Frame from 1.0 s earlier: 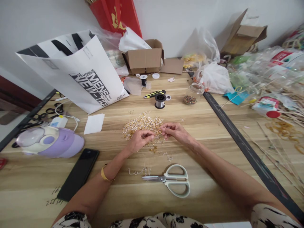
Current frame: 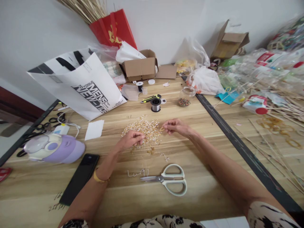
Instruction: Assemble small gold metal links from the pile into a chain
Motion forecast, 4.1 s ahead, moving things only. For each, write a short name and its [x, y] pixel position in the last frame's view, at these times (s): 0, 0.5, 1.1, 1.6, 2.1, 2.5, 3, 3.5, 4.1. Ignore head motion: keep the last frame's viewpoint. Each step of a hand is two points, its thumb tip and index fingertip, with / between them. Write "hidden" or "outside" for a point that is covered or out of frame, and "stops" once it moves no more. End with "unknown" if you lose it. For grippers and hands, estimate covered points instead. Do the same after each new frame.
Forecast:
gold link chain: [155, 134] [158, 133] [159, 137] [160, 137] [164, 136] [172, 136] [190, 141] [195, 141] [194, 140]
left hand: [146, 137]/[145, 142] [145, 141]/[146, 142] [144, 150]/[146, 148] [143, 151]/[148, 148] [148, 153]/[150, 154] [159, 152]/[158, 155] [184, 160]/[179, 162] [196, 168]/[196, 173] [205, 172]/[196, 174]
right hand: [163, 127]/[163, 128] [170, 124]/[170, 126] [172, 125]/[173, 126] [173, 126]/[174, 127] [180, 120]/[181, 121] [189, 118]/[191, 118] [202, 121]/[205, 121] [196, 121]/[195, 121] [192, 120]/[190, 118]

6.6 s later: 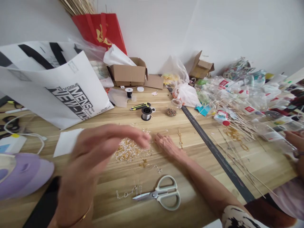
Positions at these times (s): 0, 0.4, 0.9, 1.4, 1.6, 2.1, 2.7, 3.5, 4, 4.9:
left hand: [117, 142]/[128, 134] [150, 140]/[158, 134] [151, 136]/[151, 142] [155, 139]/[154, 144] [156, 140]/[157, 142] [150, 147]/[153, 146] [147, 146]/[150, 148] [142, 146]/[141, 149] [140, 145]/[140, 148] [143, 147]/[143, 152]
right hand: [159, 143]/[156, 142] [157, 140]/[156, 142] [158, 138]/[156, 137] [155, 139]/[153, 141] [157, 137]/[155, 135] [150, 152]/[145, 152] [149, 149]/[145, 141] [153, 145]/[151, 145] [157, 142]/[155, 143] [156, 146]/[152, 137]

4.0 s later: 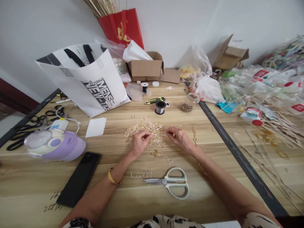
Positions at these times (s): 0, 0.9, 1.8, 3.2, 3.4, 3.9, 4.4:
left hand: [152, 135]/[152, 138] [155, 137]/[155, 141] [157, 129]/[157, 131] [160, 109]/[163, 99] [161, 110]/[164, 99] [156, 111]/[157, 103] [154, 148]/[155, 150]
right hand: [169, 134]/[167, 136] [168, 137]/[164, 129] [174, 147]/[172, 149] [183, 166]/[184, 174] [186, 171]/[186, 178] [179, 161]/[180, 166] [165, 151]/[164, 153]

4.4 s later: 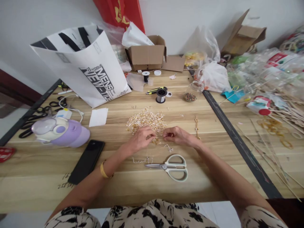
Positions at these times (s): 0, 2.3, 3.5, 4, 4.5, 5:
thin pale metal link chain: [143, 160] [143, 160] [143, 160] [149, 162] [144, 157] [152, 152]
left hand: [155, 136]/[155, 138] [144, 153]/[145, 155] [151, 156]/[151, 159] [154, 158]/[152, 159] [155, 145]/[155, 146] [164, 142]/[161, 135]

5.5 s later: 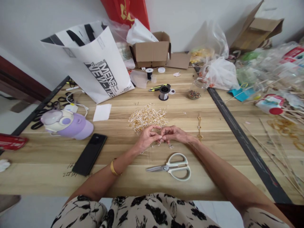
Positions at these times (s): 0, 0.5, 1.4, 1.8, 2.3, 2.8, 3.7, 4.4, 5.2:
thin pale metal link chain: [152, 147] [147, 149] [146, 144] [143, 144] [145, 143] [158, 143] stops
left hand: [164, 137]/[161, 130] [156, 134]/[156, 130] [129, 147]/[128, 151] [125, 145]/[123, 148] [136, 139]/[136, 142] [161, 145]/[160, 139] [161, 143]/[159, 145] [160, 142]/[159, 143] [161, 141]/[159, 142]

